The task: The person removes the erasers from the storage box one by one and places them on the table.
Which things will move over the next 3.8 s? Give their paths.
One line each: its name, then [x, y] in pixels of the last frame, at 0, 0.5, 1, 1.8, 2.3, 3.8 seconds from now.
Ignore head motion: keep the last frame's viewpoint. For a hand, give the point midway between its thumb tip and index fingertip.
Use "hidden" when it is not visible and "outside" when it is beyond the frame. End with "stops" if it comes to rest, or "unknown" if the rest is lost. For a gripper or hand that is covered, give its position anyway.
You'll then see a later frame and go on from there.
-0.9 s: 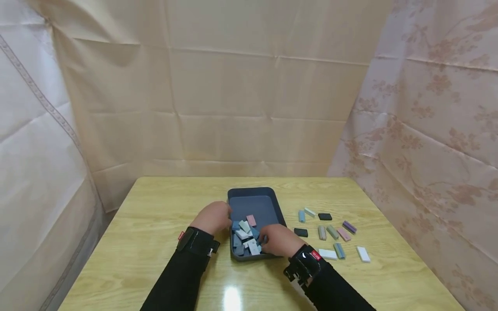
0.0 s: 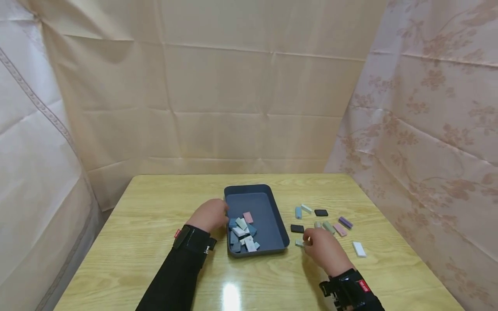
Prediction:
right hand: [304, 244] [305, 252] [288, 231] [244, 220] [275, 204] [241, 225]

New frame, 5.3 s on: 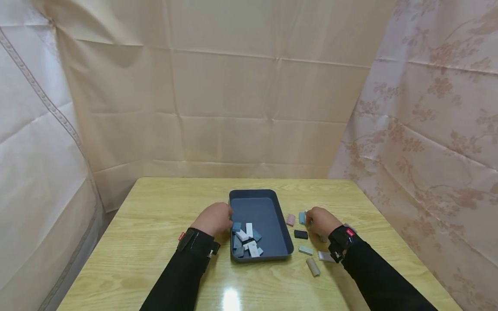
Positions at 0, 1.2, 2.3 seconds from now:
right hand: [310, 227] [248, 235] unknown

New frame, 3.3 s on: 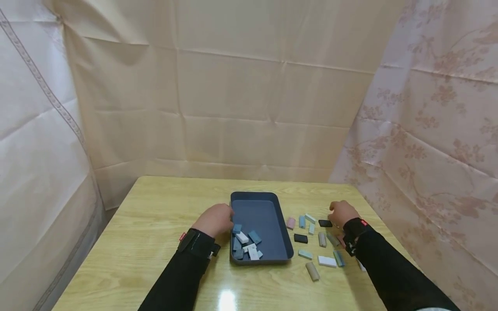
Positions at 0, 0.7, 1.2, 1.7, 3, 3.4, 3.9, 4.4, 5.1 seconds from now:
long blue eraser: [254, 238] [251, 235] [258, 230] [266, 224] hidden [376, 259] [376, 259] [376, 259] hidden
right hand: [327, 211] [252, 232] [251, 238] [268, 230] unknown

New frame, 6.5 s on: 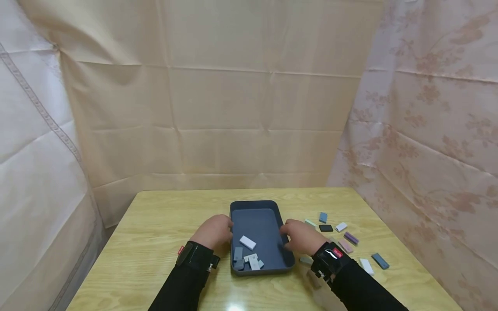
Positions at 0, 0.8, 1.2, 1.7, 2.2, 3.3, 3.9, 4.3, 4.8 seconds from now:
white eraser: [247, 242] [252, 243] [252, 245] hidden hidden [193, 242] stops
left hand: [232, 232] [254, 246] [253, 248] [251, 246] [212, 225] [242, 238] [245, 253] [245, 252] [219, 226]
right hand: [284, 241] [278, 252] [278, 255] [279, 260] stops

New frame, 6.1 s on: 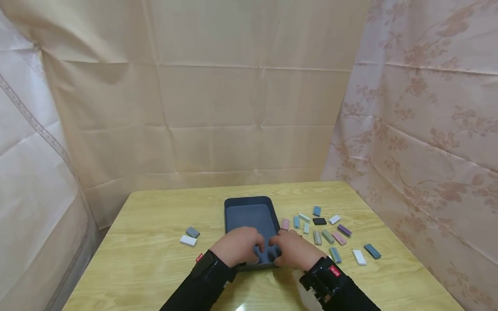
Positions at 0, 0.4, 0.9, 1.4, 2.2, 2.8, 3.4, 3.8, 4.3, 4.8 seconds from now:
left hand: [260, 258] [255, 262] [247, 254] [214, 224] [225, 222] [250, 251] [241, 233] [214, 236] [221, 233] [260, 258]

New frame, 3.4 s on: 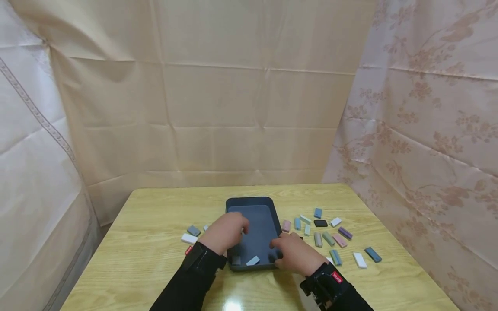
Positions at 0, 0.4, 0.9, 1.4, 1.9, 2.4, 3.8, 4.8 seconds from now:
left hand: [242, 233] [215, 235] [222, 232] [260, 259] [257, 258] [238, 232] [245, 247] [248, 257]

